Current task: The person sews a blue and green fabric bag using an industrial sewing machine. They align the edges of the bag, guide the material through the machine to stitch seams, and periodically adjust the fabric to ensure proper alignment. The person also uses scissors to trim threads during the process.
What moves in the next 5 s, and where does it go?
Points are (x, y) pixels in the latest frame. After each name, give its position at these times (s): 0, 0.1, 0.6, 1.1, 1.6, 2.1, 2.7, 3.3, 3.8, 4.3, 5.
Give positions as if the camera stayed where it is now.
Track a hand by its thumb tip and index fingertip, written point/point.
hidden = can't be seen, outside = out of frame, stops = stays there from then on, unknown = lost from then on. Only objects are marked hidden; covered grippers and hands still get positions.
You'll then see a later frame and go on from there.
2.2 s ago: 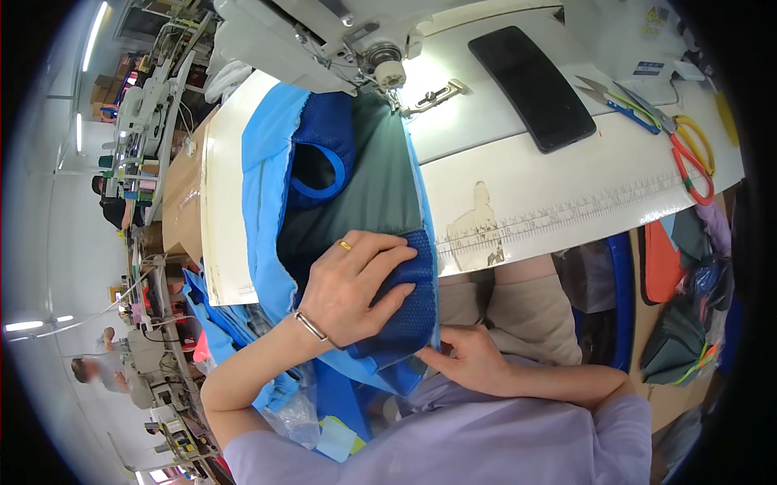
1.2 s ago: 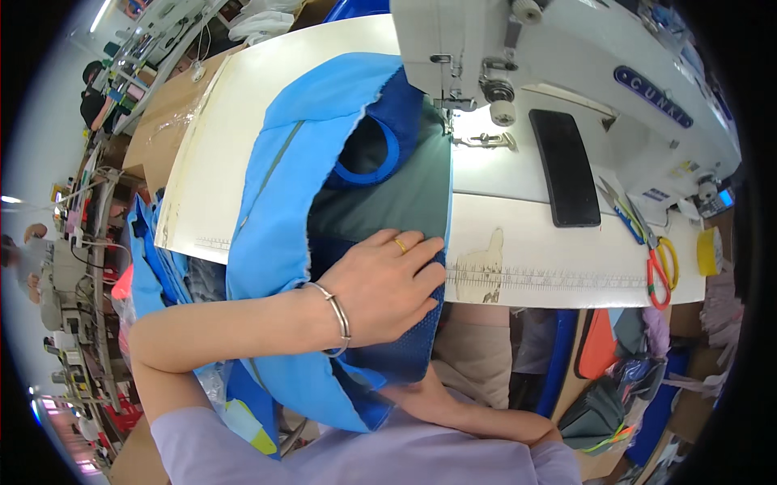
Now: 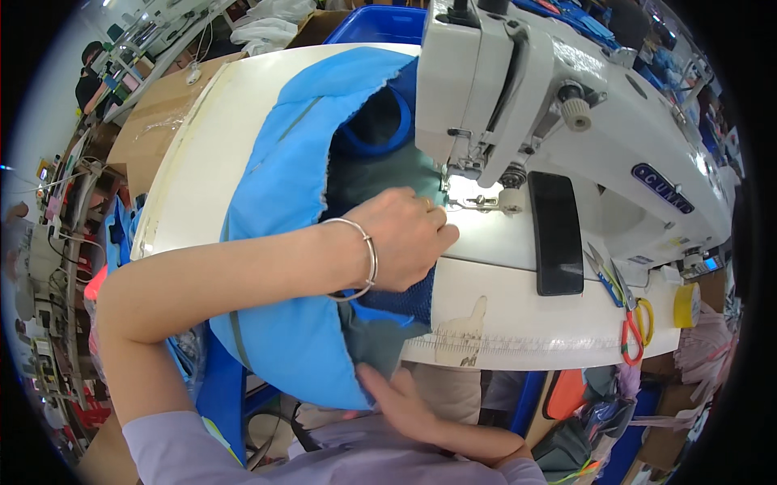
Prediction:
blue and green fabric bag: (328, 212) (329, 211) (337, 228) (332, 234) (330, 239) (330, 229) (337, 208) (341, 214) (343, 204) (347, 178) (341, 158)
left hand: (418, 263)/(426, 238) (420, 262)/(428, 237) (362, 362)/(390, 312) (346, 360)/(383, 321) (359, 345)/(393, 314) (360, 361)/(413, 310) (369, 308)/(424, 261) (379, 317)/(415, 287) (389, 316)/(419, 287) (403, 260)/(426, 238) (376, 229)/(401, 197)
right hand: (351, 364)/(354, 399) (360, 390)/(376, 405) (357, 405)/(363, 376) (372, 413)/(370, 396) (377, 417)/(373, 400) (389, 425)/(378, 410) (402, 388)/(400, 376) (405, 390)/(399, 371) (413, 393)/(404, 370) (428, 344)/(416, 321) (415, 312)/(406, 290)

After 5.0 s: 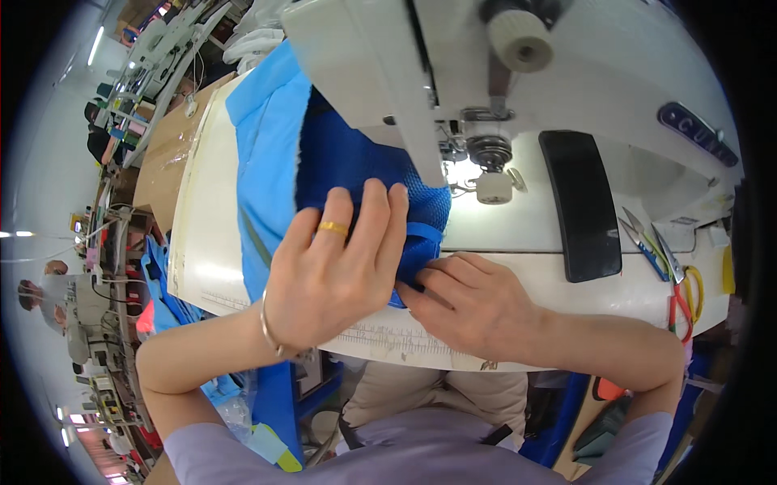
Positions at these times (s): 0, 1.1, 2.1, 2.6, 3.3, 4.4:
blue and green fabric bag: (318, 167) (325, 196) (331, 186) (333, 190) (333, 186) (323, 154)
left hand: (367, 234)/(386, 196) (408, 236)/(431, 217) (409, 243)/(427, 229) (404, 236)/(417, 224) (385, 246)/(421, 234) (423, 208)/(429, 192)
right hand: (431, 312)/(418, 290) (431, 321)/(427, 299) (430, 324)/(431, 300) (428, 324)/(433, 303) (430, 322)/(435, 303) (450, 274)/(440, 247)

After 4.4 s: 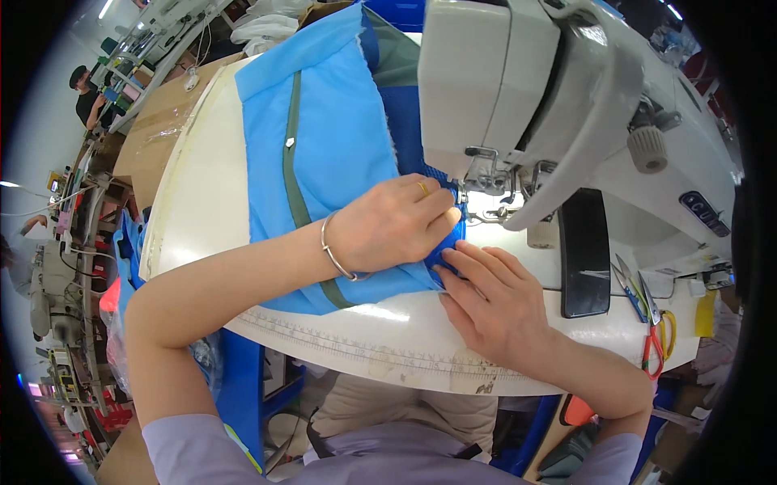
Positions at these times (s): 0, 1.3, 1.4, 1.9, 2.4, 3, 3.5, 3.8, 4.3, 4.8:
blue and green fabric bag: (338, 158) (331, 145) (336, 141) (334, 142) (344, 130) (330, 137) (278, 193) (279, 187) (271, 176) (252, 156)
left hand: (432, 231)/(441, 216) (434, 202)/(440, 196) (434, 200)/(439, 196) (440, 199)/(442, 198) (438, 207)/(439, 203) (446, 199)/(451, 195) (365, 262)/(374, 261) (370, 261)/(380, 262) (335, 252)/(346, 222) (206, 186)/(207, 178)
right hand: (449, 299)/(445, 272) (451, 280)/(451, 242) (460, 272)/(461, 237) (539, 190)/(542, 185) (460, 265)/(460, 250) (467, 262)/(463, 249) (466, 264)/(454, 247) (459, 280)/(452, 257) (403, 320)/(421, 288) (399, 309)/(418, 281)

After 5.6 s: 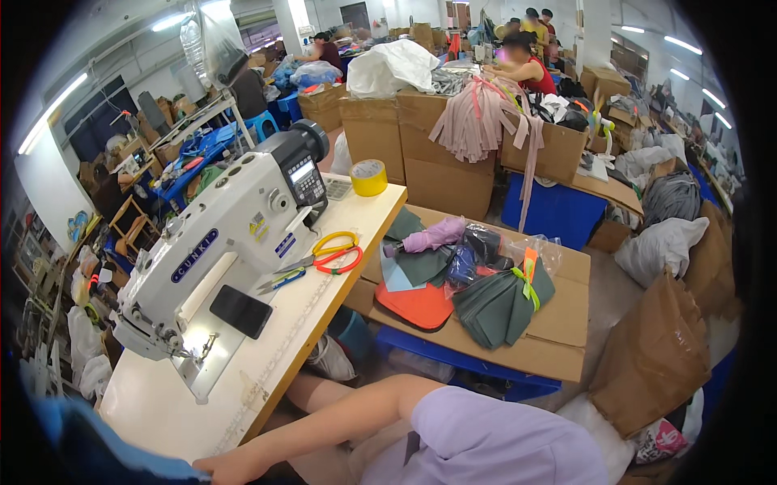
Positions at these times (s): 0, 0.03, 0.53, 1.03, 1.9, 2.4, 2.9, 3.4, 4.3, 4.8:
blue and green fabric bag: (97, 446) (98, 448) (212, 445) (215, 444) (202, 412) (203, 407) (187, 400) (191, 397) (201, 415) (204, 426)
left hand: (75, 414)/(68, 413) (74, 415)/(66, 413) (191, 417)/(178, 393) (190, 396)/(184, 373) (203, 383)/(190, 367) (194, 399)/(192, 398) (182, 396)/(183, 401) (196, 389)/(181, 381) (197, 385)/(201, 390) (200, 385)/(201, 381)
right hand: outside outside (254, 457)/(249, 454) (278, 470)/(285, 471) (273, 467)/(291, 470) (274, 451)/(292, 440) (187, 389)/(202, 394) (187, 370)/(199, 372) (200, 376)/(201, 372) (204, 377)/(196, 369)

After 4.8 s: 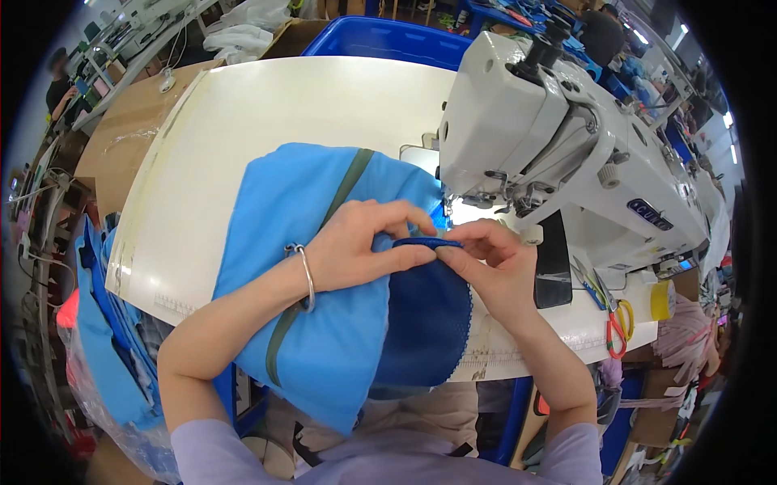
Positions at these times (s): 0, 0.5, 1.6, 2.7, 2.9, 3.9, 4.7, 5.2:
blue and green fabric bag: (346, 291) (340, 291) (340, 277) (355, 278) (354, 279) (346, 279) (343, 287) (341, 290)
left hand: (417, 252)/(421, 244) (416, 250)/(423, 238) (419, 227)/(419, 219) (423, 253)/(430, 241) (427, 256)/(434, 248) (417, 234)/(413, 227) (419, 235)/(412, 222) (418, 235)/(418, 221)
right hand: (439, 256)/(440, 232) (437, 254)/(434, 229) (429, 339)/(425, 327) (452, 264)/(441, 241) (453, 264)/(445, 248) (436, 311)/(442, 300) (419, 323)/(413, 291) (419, 320)/(416, 290)

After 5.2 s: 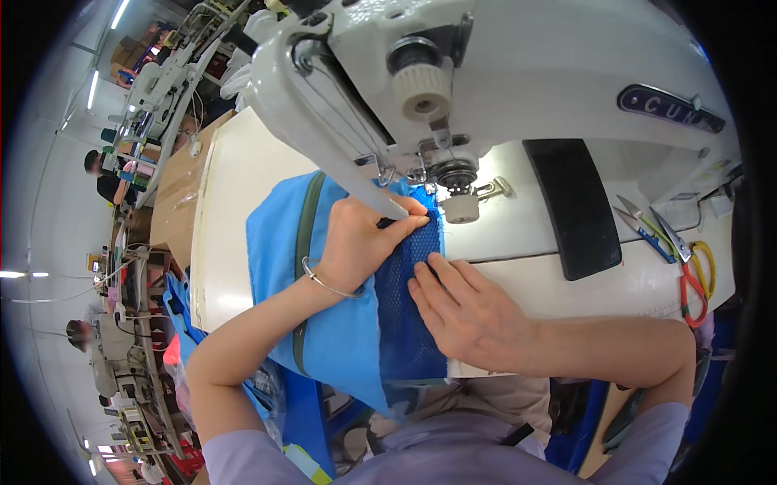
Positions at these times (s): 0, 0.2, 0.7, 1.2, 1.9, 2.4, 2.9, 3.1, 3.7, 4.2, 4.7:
blue and green fabric bag: (346, 297) (344, 302) (350, 304) (353, 306) (352, 293) (356, 287) (356, 285) (358, 283) (360, 280) (354, 307) (362, 292)
left hand: (418, 222)/(416, 208) (417, 224)/(415, 208) (421, 223)/(418, 213) (421, 247)/(433, 216) (429, 240)/(432, 220) (423, 221)/(424, 207) (425, 214)/(423, 200) (424, 217)/(421, 205) (313, 257)/(318, 236) (284, 351)/(296, 343) (276, 334)/(291, 327)
right hand: (436, 312)/(424, 282) (434, 313)/(422, 283) (440, 313)/(423, 282) (443, 361)/(425, 289) (460, 284)/(436, 268) (453, 261)/(438, 248) (459, 257)/(440, 241) (461, 262)/(440, 242) (461, 243)/(435, 227) (441, 406)/(436, 381) (417, 391)/(429, 358)

